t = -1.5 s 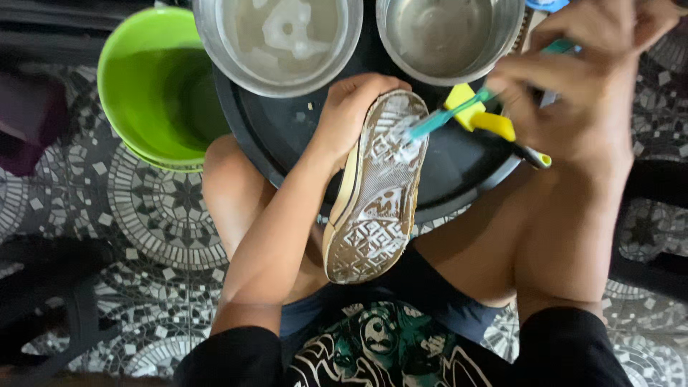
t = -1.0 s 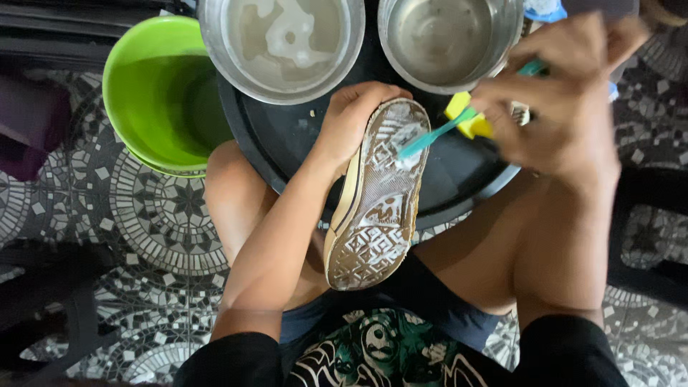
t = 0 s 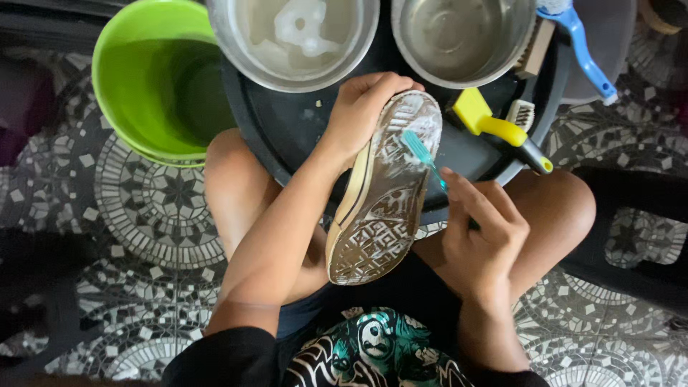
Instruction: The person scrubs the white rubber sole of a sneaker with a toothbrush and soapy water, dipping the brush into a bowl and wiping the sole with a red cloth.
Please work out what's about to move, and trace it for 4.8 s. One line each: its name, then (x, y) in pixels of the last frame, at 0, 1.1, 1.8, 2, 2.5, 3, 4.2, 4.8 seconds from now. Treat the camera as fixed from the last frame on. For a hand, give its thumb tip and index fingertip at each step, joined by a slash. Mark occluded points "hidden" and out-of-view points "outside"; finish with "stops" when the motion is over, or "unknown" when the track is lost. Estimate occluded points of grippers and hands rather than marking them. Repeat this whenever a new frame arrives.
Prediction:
teal toothbrush: (440, 178) (433, 172) (432, 171) (435, 170) (429, 177) (431, 165) (441, 172) (423, 170)
right hand: (456, 186)/(445, 173) (449, 182)/(435, 166) (455, 193)/(437, 174) (460, 193)/(442, 175) (453, 199)/(436, 180) (457, 188)/(438, 169) (462, 194)/(447, 177) (441, 185)/(424, 148)

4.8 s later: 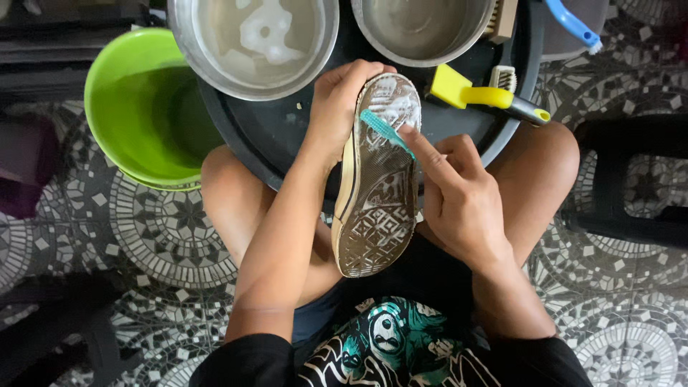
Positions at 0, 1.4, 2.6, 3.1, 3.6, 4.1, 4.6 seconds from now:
teal toothbrush: (411, 153) hidden outside (554, 45) (494, 101) (439, 152) (424, 147)
wooden scrub brush: (502, 19) (502, 19) outside outside outside stops
blue-handled brush: (566, 20) outside hidden hidden hidden hidden hidden
right hand: (432, 164)/(408, 131) (492, 35)/(541, 38) outside unknown

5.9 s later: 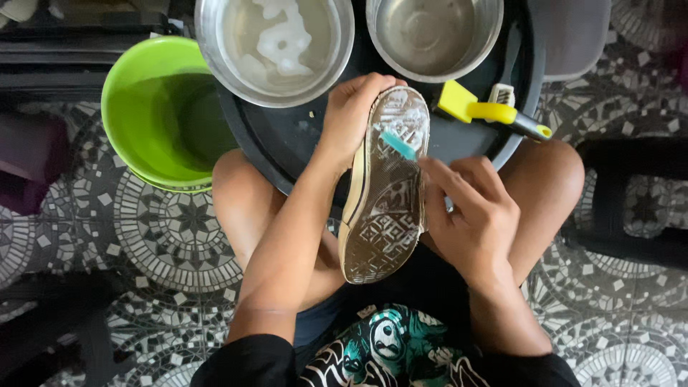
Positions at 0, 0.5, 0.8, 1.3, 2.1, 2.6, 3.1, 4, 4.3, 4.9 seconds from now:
teal toothbrush: (418, 159) (421, 161) (426, 162) (417, 153) (422, 164) (419, 153) (425, 157) (458, 124) (460, 128) (477, 126)
right hand: (435, 168)/(422, 160) (438, 169)/(423, 161) (443, 172)/(428, 163) (434, 163)/(420, 151) (441, 176)/(424, 163) (435, 166)/(420, 155) (442, 169)/(427, 160) (447, 121)/(424, 129) (447, 132)/(424, 129) (465, 127)/(438, 134)

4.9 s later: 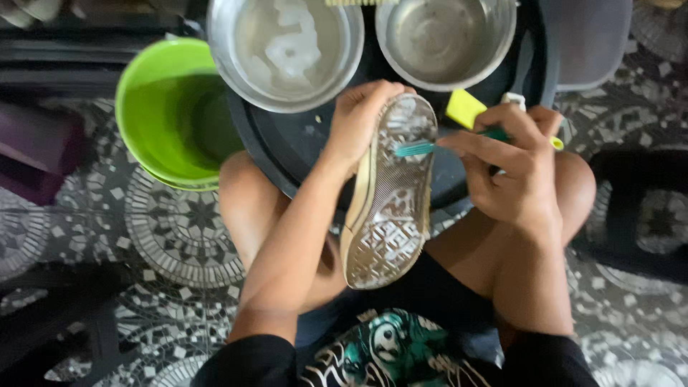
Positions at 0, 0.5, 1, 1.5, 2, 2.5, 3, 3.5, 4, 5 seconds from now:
teal toothbrush: (482, 137) (481, 143) (474, 142) (483, 150) (473, 152) (476, 151) (464, 149) (473, 133) (484, 135) (479, 139)
right hand: (470, 137)/(442, 143) (467, 141)/(435, 149) (460, 139)/(427, 148) (455, 156)/(435, 153) (457, 158)/(432, 153) (448, 157)/(432, 156) (437, 154)/(421, 155) (476, 140)/(463, 138) (483, 138)/(471, 137) (477, 142)/(461, 143)

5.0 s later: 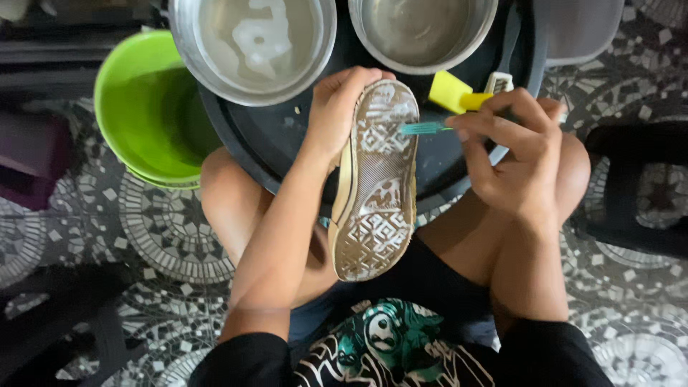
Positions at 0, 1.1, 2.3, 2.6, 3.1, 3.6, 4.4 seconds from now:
teal toothbrush: (462, 126) (471, 131) (466, 139) (481, 128) (483, 122) (492, 133) (485, 135)
right hand: (461, 129)/(443, 131) (447, 140)/(423, 141) (452, 147)/(425, 145) (464, 130)/(441, 132) (463, 125)/(446, 127) (466, 129)/(446, 131) (456, 139)/(438, 141)

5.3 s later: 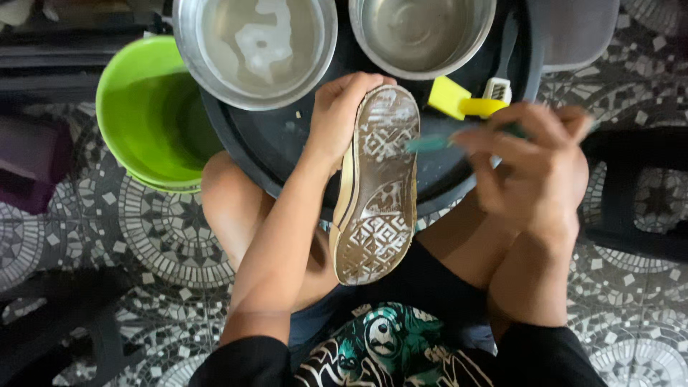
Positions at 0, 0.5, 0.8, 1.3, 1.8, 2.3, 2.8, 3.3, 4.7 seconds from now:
sneaker with brown sole: (375, 187) (376, 186) (377, 185) (376, 185) (378, 187) (377, 182) (386, 174) (411, 123) (295, 35)
teal toothbrush: (495, 132) (492, 140) (474, 156) (470, 197) (442, 204) (421, 229) (424, 264) (441, 265) (432, 102)
left hand: (377, 79)/(392, 86) (377, 78)/(393, 85) (377, 79)/(393, 83) (375, 77)/(392, 86) (373, 77)/(383, 91) (367, 76)/(367, 98) (320, 76)/(339, 74) (338, 191)/(380, 144) (299, 129)/(305, 73)
right hand: (470, 145)/(451, 142) (461, 151)/(449, 152) (454, 163)/(435, 170) (450, 204)/(428, 199) (434, 208)/(412, 208) (421, 229)/(417, 221) (373, 274)/(459, 223) (372, 256)/(479, 200) (442, 97)/(446, 103)

